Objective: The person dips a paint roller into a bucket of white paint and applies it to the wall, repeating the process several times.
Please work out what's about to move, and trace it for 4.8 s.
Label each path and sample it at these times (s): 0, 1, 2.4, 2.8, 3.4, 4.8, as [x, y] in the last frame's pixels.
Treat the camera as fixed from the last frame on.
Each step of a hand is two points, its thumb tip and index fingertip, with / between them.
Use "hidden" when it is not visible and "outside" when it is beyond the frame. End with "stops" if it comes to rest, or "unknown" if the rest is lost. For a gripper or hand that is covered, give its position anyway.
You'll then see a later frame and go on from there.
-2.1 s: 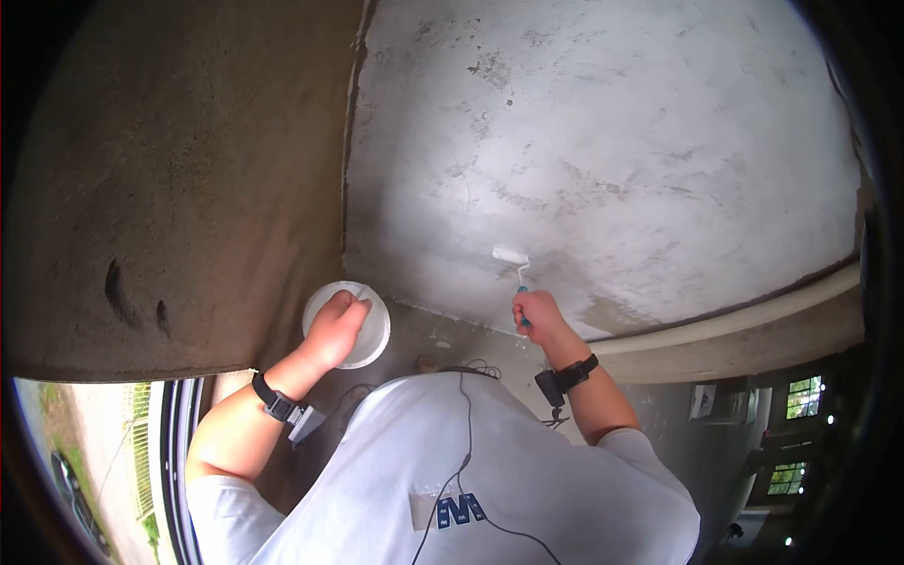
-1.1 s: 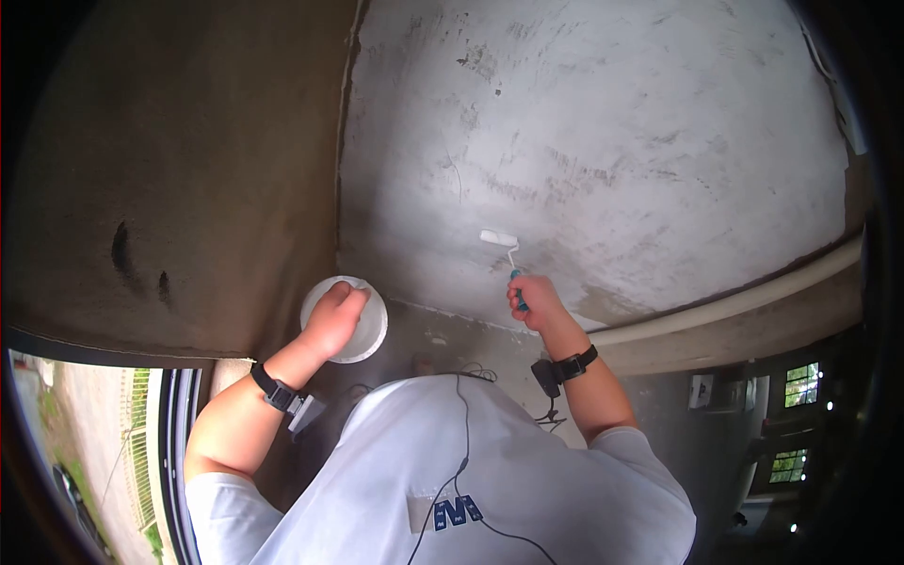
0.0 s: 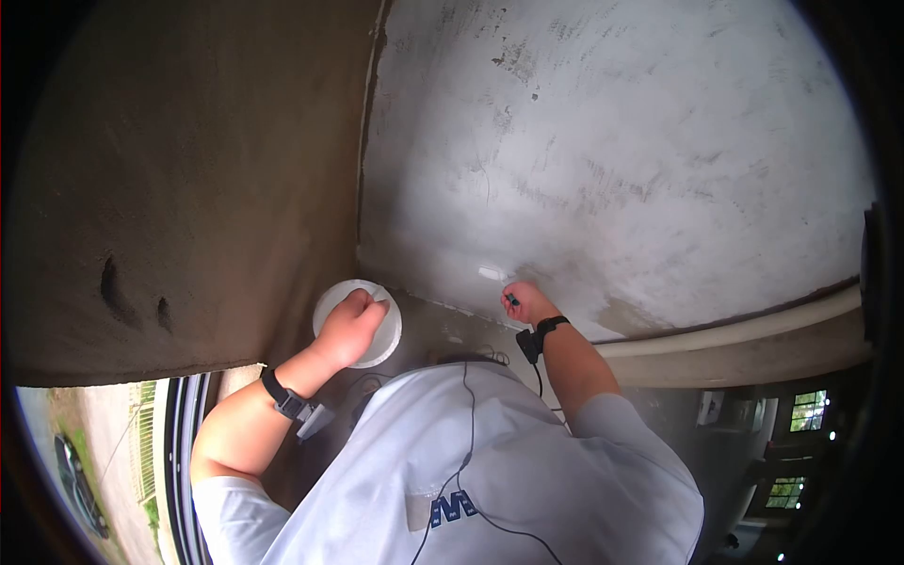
small paint roller with blue handle: [503, 284] [519, 315] [552, 371] [577, 300] [557, 289] [546, 253]
small white paint bucket: [357, 323] [362, 331] [369, 339] [368, 337] stops
right hand: [503, 293]/[505, 295] [517, 327]/[518, 331] [547, 380]/[546, 382] [565, 337]/[563, 339] [543, 321]/[541, 325] [542, 308]/[542, 313]

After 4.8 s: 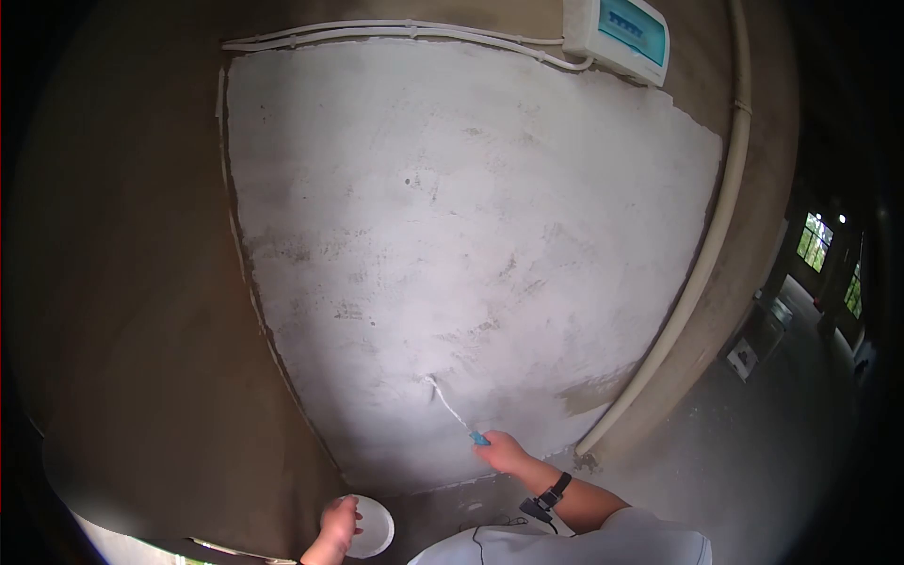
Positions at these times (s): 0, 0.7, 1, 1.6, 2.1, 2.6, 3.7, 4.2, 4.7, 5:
small paint roller with blue handle: [453, 411] [543, 391] [519, 398] [439, 406] [509, 391] [553, 377] [451, 349] [476, 370] [560, 462] [573, 468]
right hand: [474, 447]/[480, 450] [541, 424]/[545, 432] [516, 433]/[522, 438] [458, 444]/[466, 447] [525, 427]/[532, 432] [546, 412]/[548, 416] [470, 394]/[458, 402] [493, 409]/[486, 415] [563, 476]/[566, 482] [572, 477]/[575, 482]

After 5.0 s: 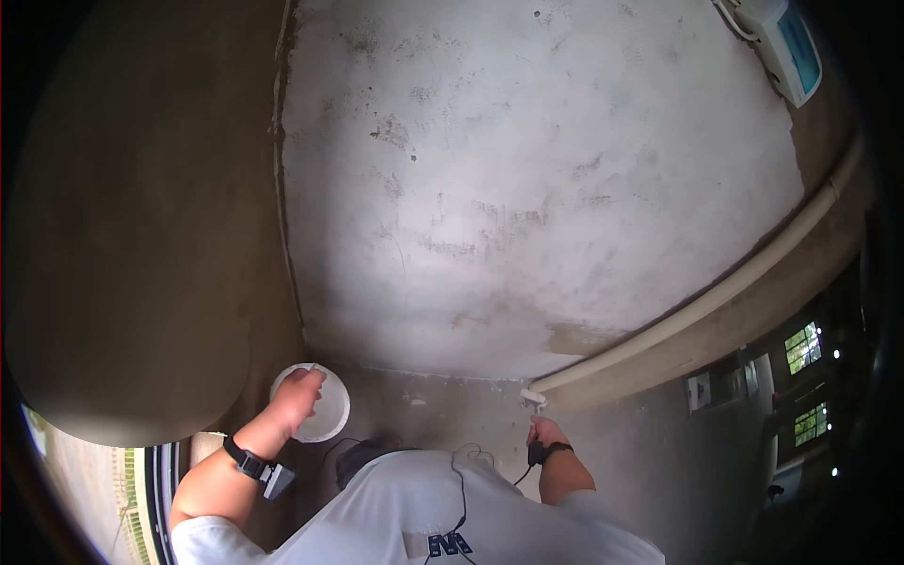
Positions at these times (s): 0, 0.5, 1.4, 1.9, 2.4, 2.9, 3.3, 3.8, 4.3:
small paint roller with blue handle: [537, 408] [556, 254] [511, 310] [512, 245] [493, 297] [497, 239] [500, 288] [535, 266] [508, 291]
right hand: [532, 417]/[534, 424] [542, 311]/[539, 329] [500, 356]/[502, 371] [508, 305]/[492, 313] [499, 346]/[490, 358] [503, 299]/[493, 308] [509, 339]/[500, 349] [530, 323]/[516, 332] [505, 336]/[492, 346]

